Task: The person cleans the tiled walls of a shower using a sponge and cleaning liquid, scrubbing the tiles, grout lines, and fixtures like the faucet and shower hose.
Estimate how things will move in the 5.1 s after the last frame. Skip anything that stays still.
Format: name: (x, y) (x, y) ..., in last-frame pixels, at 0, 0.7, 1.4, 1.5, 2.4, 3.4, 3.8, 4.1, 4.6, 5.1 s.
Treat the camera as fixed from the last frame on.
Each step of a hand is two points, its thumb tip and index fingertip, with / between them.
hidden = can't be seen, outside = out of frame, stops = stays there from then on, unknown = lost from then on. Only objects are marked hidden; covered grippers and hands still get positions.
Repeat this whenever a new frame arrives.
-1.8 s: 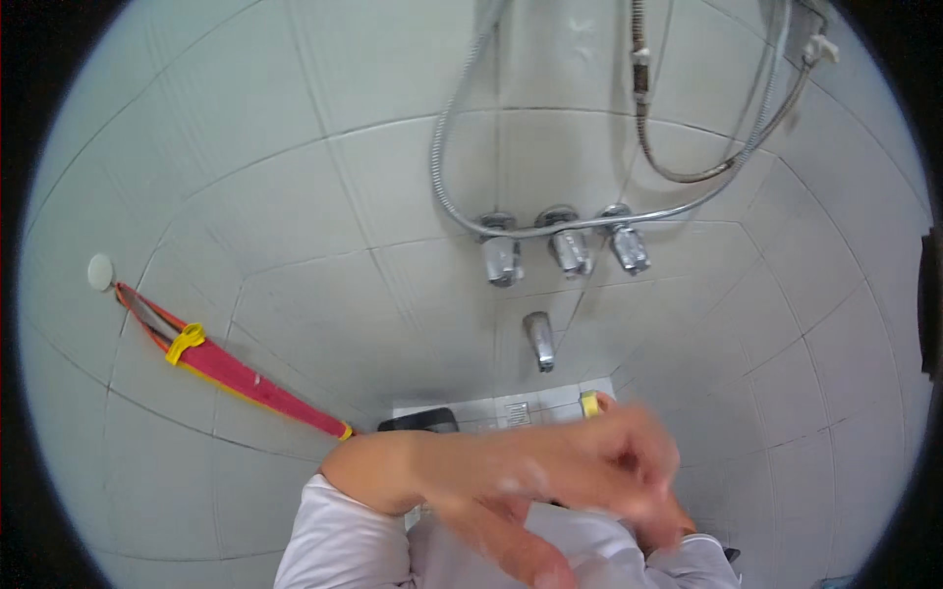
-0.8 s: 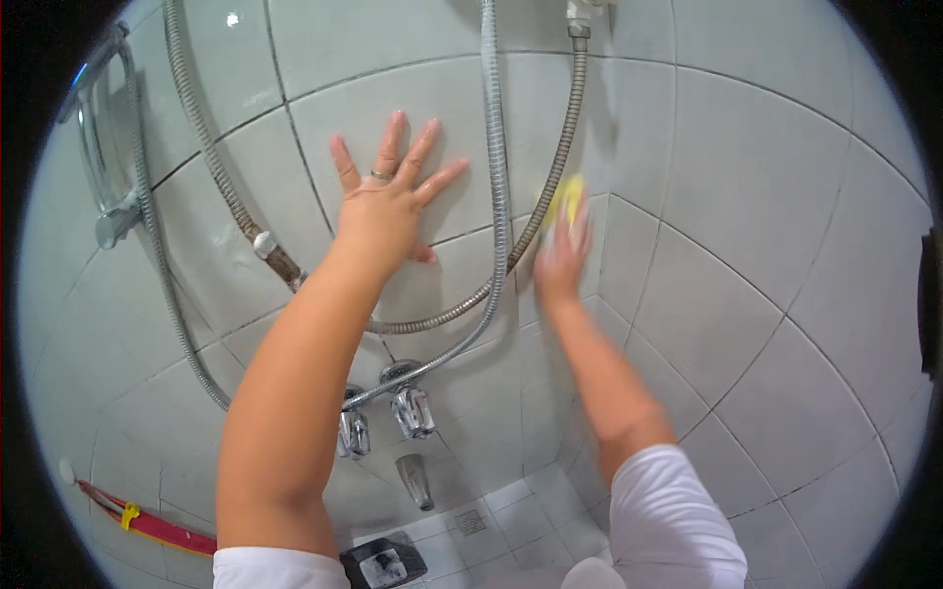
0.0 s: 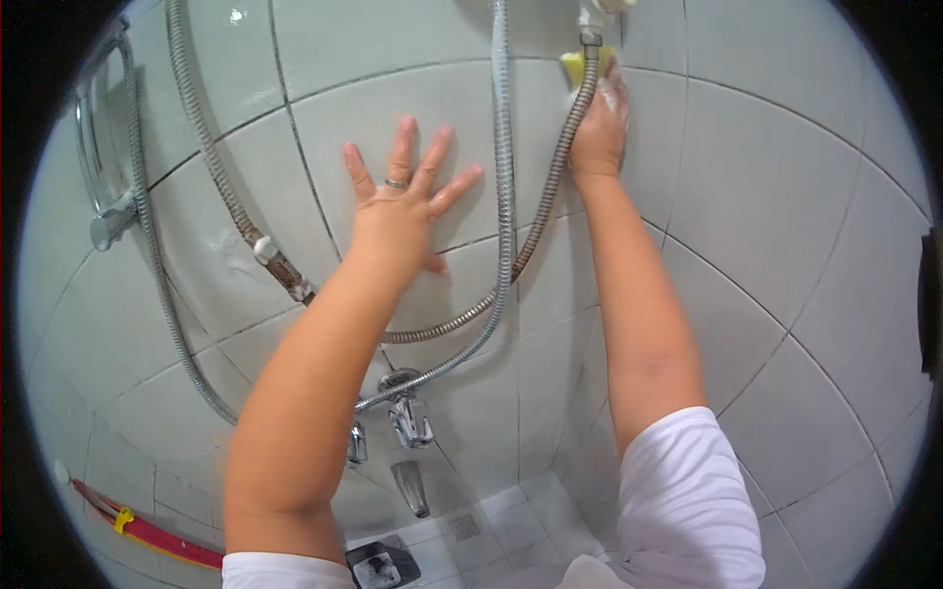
yellow and green sponge: (586, 66) (480, 121) (555, 235) (593, 154) (441, 386) (446, 451) (469, 414) (540, 379) (434, 415) (425, 423)
right hand: (582, 107)/(594, 72) (506, 144)/(501, 102) (548, 272)/(550, 245) (571, 215)/(589, 180) (451, 404)/(446, 385) (463, 449)/(462, 443) (482, 419)/(487, 407) (517, 384)/(528, 377) (453, 427)/(450, 420) (439, 436)/(434, 432)

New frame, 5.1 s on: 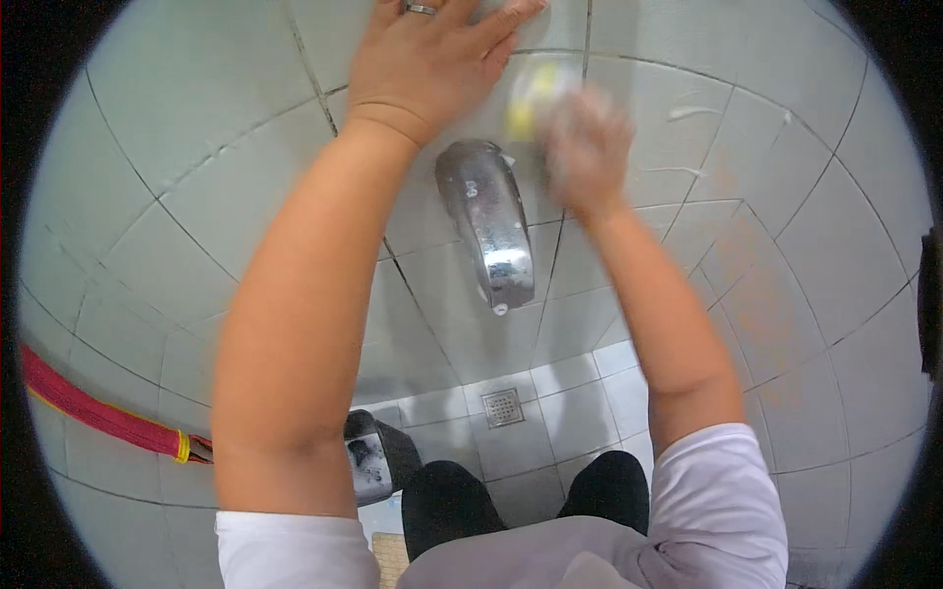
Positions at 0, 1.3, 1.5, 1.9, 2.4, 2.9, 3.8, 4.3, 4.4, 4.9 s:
yellow and green sponge: (536, 97) (466, 195) (462, 223) (553, 183) (476, 248) (452, 125) (461, 214) (430, 214) (412, 204) (568, 152)
left hand: (513, 33)/outside (414, 192)/(491, 159) (396, 193)/(485, 160) (504, 187)/(503, 169) (545, 171)/(541, 177) (400, 214)/(419, 102) (416, 200)/(443, 106) (390, 191)/(422, 119) (391, 195)/(421, 121) (516, 162)/(541, 125)
right hand: (557, 139)/(554, 120) (477, 187)/(466, 175) (472, 207)/(461, 185) (539, 183)/(511, 163) (516, 200)/(491, 191) (513, 124)/(482, 98) (455, 242)/(471, 205) (453, 244)/(432, 210) (439, 236)/(416, 203) (557, 190)/(562, 151)

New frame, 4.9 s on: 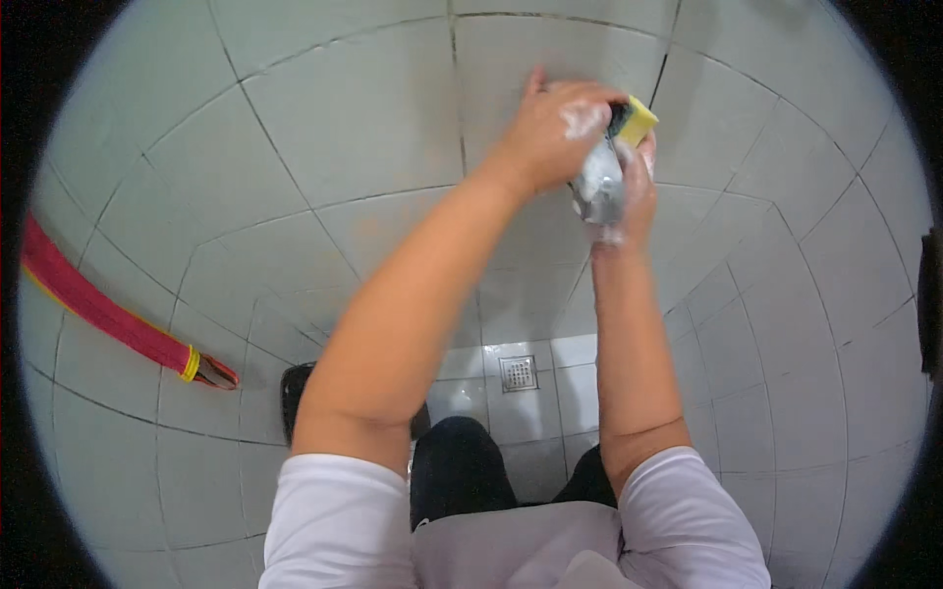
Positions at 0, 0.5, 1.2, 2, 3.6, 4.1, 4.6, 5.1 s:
yellow and green sponge: (631, 121) (617, 137) (567, 233) (602, 217) (605, 342) (480, 349) (516, 333) (540, 315)
left hand: (590, 118)/(614, 92) (581, 107)/(593, 102) (541, 132)/(572, 92) (507, 125)/(537, 78) (348, 99)/(361, 64) (351, 100)/(370, 67) (455, 95)/(487, 67) (544, 138)/(564, 87)
right hand: (619, 149)/(624, 120) (586, 149)/(611, 117) (545, 248)/(552, 239) (613, 232)/(640, 219) (626, 332)/(624, 330) (508, 335)/(502, 333) (569, 316)/(570, 322) (544, 304)/(547, 306)

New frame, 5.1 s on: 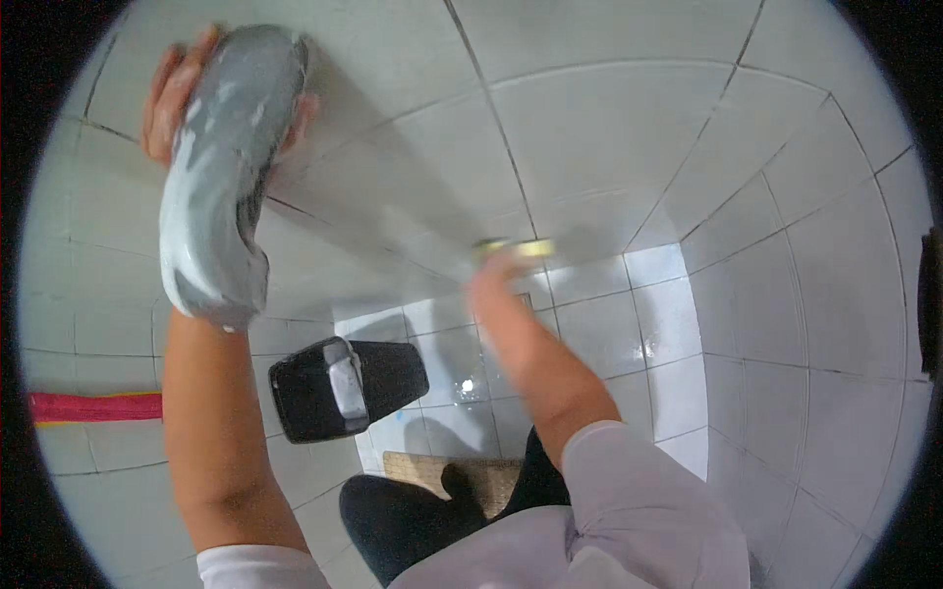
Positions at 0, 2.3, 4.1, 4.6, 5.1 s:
yellow and green sponge: (514, 249) (352, 279) (490, 287) (683, 265) (721, 183)
left hand: (292, 85)/(207, 37) (241, 225)/(191, 181) (341, 190)/(362, 137) unknown
right hand: (514, 235)/(524, 235) (371, 273)/(363, 270) (482, 275)/(476, 280) (681, 260)/(691, 260) (704, 171)/(715, 168)

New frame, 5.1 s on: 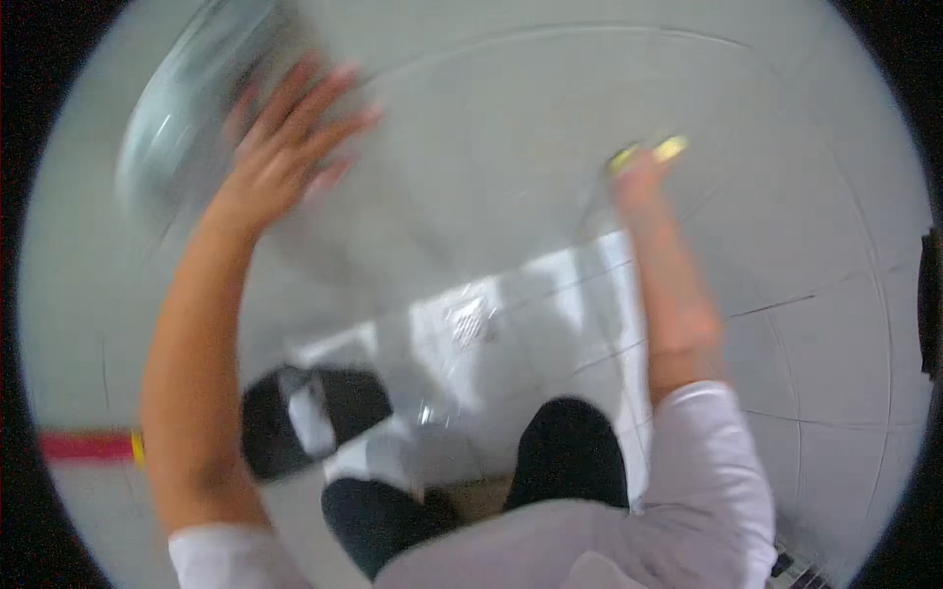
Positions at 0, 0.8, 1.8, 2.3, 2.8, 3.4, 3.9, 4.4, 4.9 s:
yellow and green sponge: (647, 155) (592, 275) (644, 348) (663, 378) hidden hidden (700, 310) (616, 314) (552, 254)
black plastic bin: (309, 418) (302, 413) (463, 301) (466, 288) stops
left hand: (342, 156)/(369, 105) (331, 404)/(318, 397) (467, 249)/(464, 253) (475, 268)/(474, 273) unknown
right hand: (629, 144)/(638, 141) (589, 267)/(587, 253) (662, 332)/(645, 326) (674, 359)/(654, 354) unknown

